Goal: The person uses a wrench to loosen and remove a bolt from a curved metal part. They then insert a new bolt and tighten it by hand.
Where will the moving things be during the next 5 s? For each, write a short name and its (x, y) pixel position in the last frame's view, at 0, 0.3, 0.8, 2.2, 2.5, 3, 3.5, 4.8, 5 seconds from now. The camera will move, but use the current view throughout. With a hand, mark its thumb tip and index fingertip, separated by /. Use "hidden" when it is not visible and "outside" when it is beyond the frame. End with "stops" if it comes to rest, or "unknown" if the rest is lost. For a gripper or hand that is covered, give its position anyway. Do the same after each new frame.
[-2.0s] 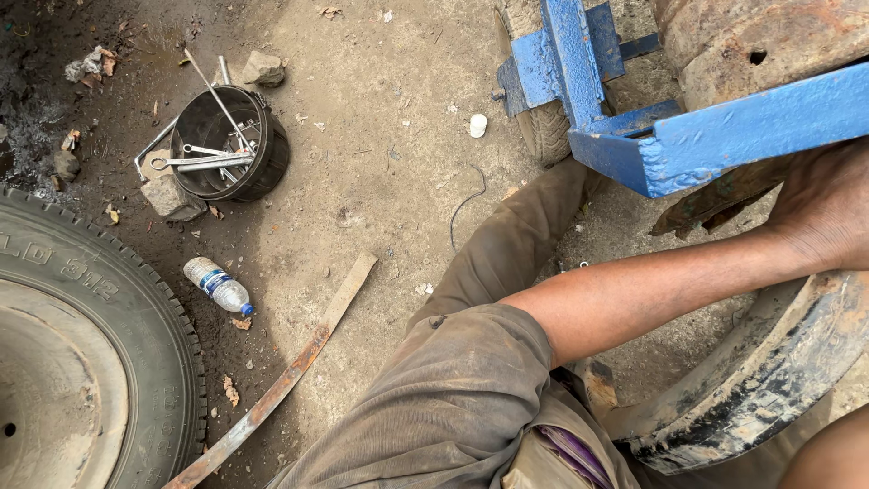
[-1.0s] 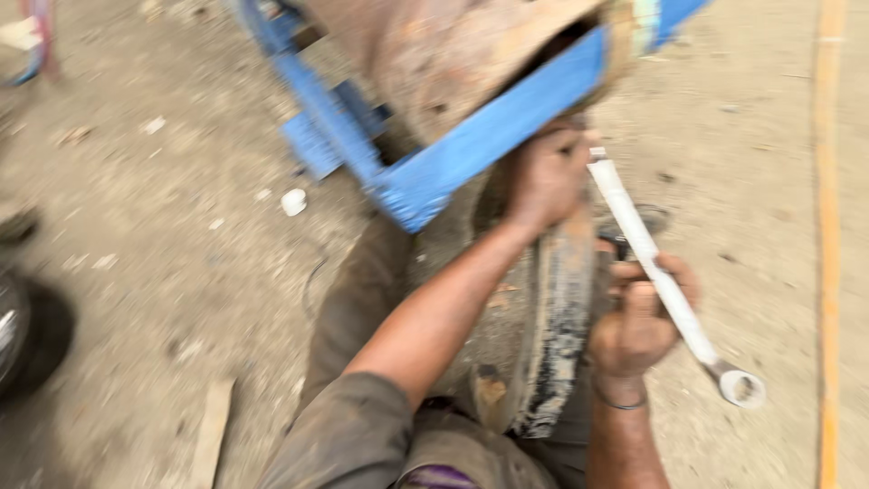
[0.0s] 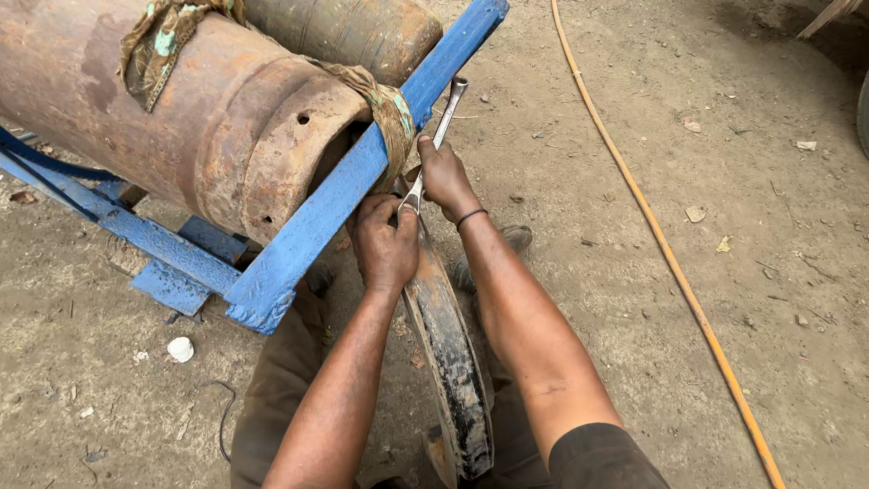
long silver ring wrench: (436, 145) (448, 128) (519, 323) (421, 285) (438, 256) (493, 259) (539, 250) (494, 219) (458, 150)
left hand: (407, 209)/(405, 209) (406, 207)/(404, 203) (401, 363)/(388, 342) (252, 386)/(260, 375) (162, 414)/(195, 394) (151, 425)/(192, 405) (270, 337)/(275, 328) (394, 188)/(397, 209) (391, 197)/(394, 207)
right hand: (430, 137)/(426, 155) (428, 150)/(414, 162) (490, 348)/(477, 342) (408, 348)/(416, 342) (436, 310)/(446, 313) (473, 272)/(464, 282) (493, 259)/(483, 271) (519, 206)/(499, 205) (473, 130)/(457, 141)

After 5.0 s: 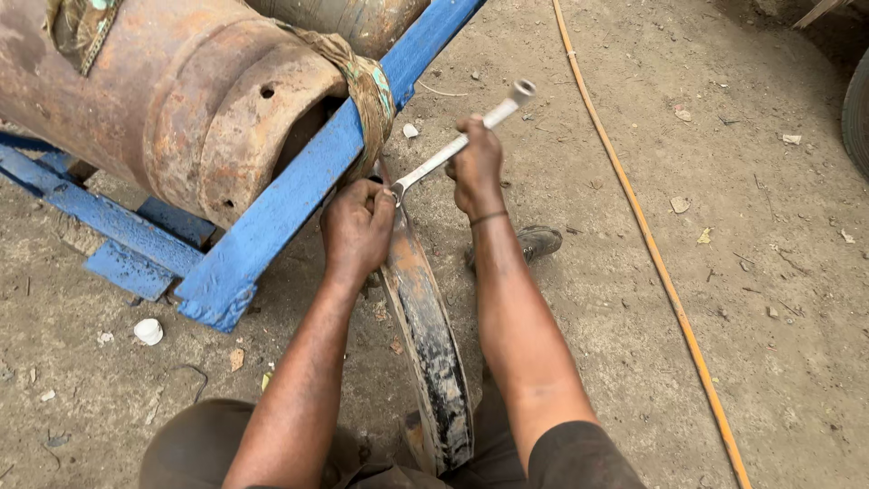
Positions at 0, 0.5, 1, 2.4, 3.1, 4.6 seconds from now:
long silver ring wrench: (456, 145) (438, 124) (501, 260) (476, 275) (463, 145) (433, 130)
right hand: (473, 124)/(456, 136) (447, 96)/(432, 108) (521, 270)/(504, 257) (493, 298)/(483, 279) (486, 119)/(470, 120) (442, 110)/(425, 117)

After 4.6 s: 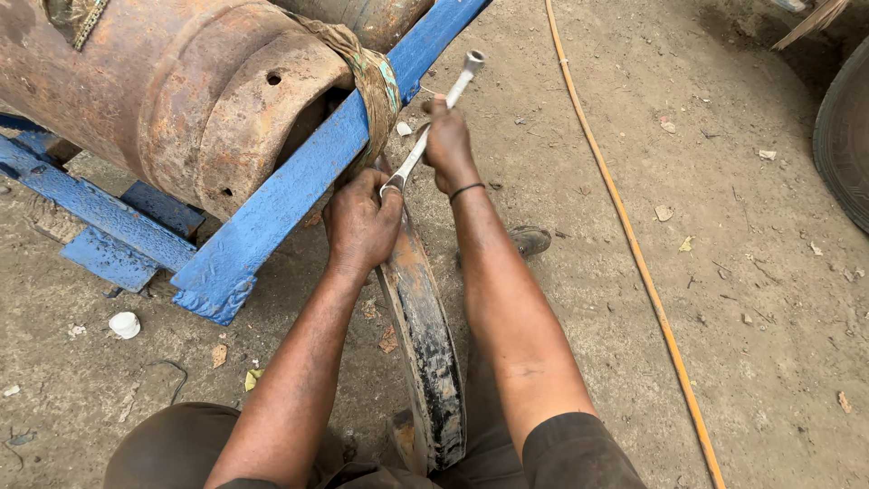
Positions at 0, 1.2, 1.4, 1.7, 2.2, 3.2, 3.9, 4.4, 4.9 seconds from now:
long silver ring wrench: (433, 124) (470, 283) (468, 284) (467, 284) (476, 274) (417, 131) (458, 132) (479, 270) (465, 133)
left hand: (392, 192)/(388, 193) (401, 178)/(400, 200) (399, 179)/(398, 204) (399, 179)/(392, 212) (397, 181)/(397, 200) (395, 188)/(397, 188) (396, 187)/(397, 188) (392, 182)/(395, 199) (388, 184)/(392, 188)
right hand: (443, 103)/(425, 110) (473, 299)/(467, 284) (504, 321)/(500, 302) (521, 344)/(522, 327) (560, 316)/(553, 307) (409, 139)/(395, 143) (438, 133)/(427, 147) (468, 255)/(452, 241) (472, 124)/(456, 133)

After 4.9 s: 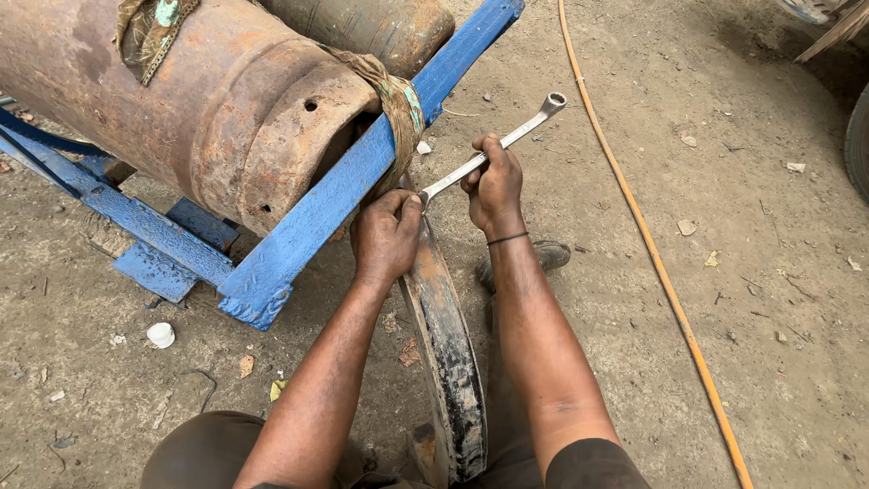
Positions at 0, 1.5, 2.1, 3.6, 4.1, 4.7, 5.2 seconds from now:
long silver ring wrench: (489, 151) (494, 175) (518, 263) (520, 225) (483, 298) (465, 154) (463, 143)
right hand: (496, 142)/(480, 150) (526, 154)/(511, 150) (551, 266)/(536, 264) (576, 238)/(562, 232) (519, 342)/(520, 331) (453, 150)/(432, 163) (444, 149)/(427, 160)

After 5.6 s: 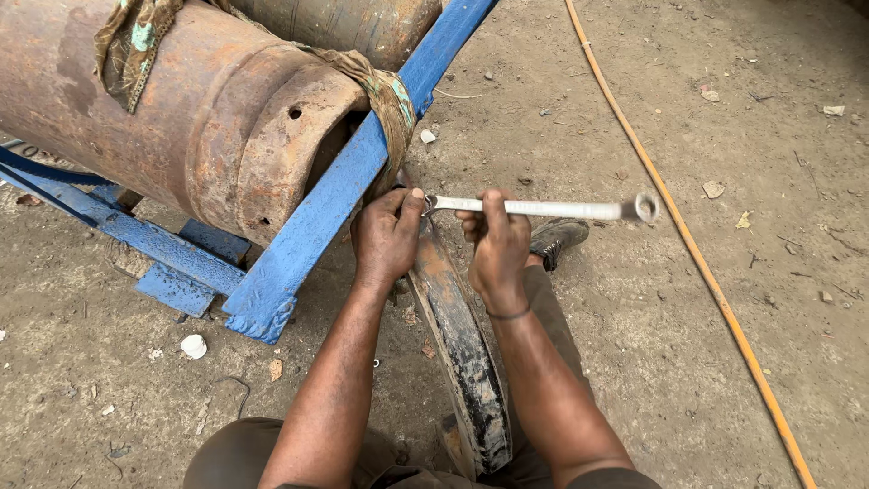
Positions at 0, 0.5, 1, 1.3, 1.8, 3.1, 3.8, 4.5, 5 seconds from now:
long silver ring wrench: (536, 208) (523, 219) (528, 198) (520, 252) (520, 177) (503, 278) (501, 166) (526, 225) (496, 165)
right hand: (490, 191)/(471, 198) (517, 208)/(489, 204) (516, 190)/(495, 192) (536, 253)/(512, 239) (541, 167)/(518, 170) (532, 295)/(515, 284) (540, 142)/(520, 147) (564, 224)/(547, 217) (474, 167)/(460, 171)

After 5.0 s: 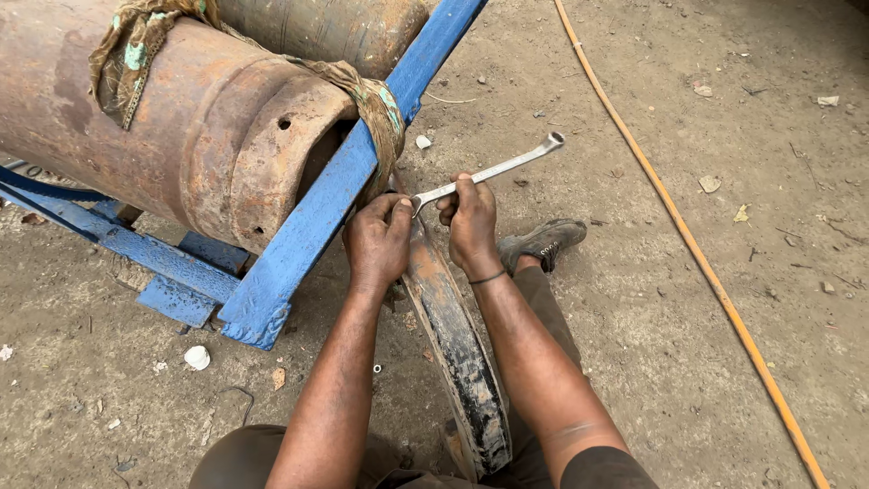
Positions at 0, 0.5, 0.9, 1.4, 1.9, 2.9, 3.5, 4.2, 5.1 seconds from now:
long silver ring wrench: (487, 173) (476, 147) (522, 238) (500, 288) (478, 164) (504, 193) (519, 235) (491, 178) (509, 196)
left hand: (406, 205)/(408, 206) (410, 207)/(409, 208) (408, 203)/(414, 220) stops
right hand: (466, 176)/(452, 180) (450, 160)/(440, 162) (485, 219)/(472, 221) (512, 307)/(501, 288) (495, 146)/(478, 149) (497, 190)/(483, 185) (499, 217)/(488, 219) (499, 166)/(482, 169) (533, 183)/(514, 185)

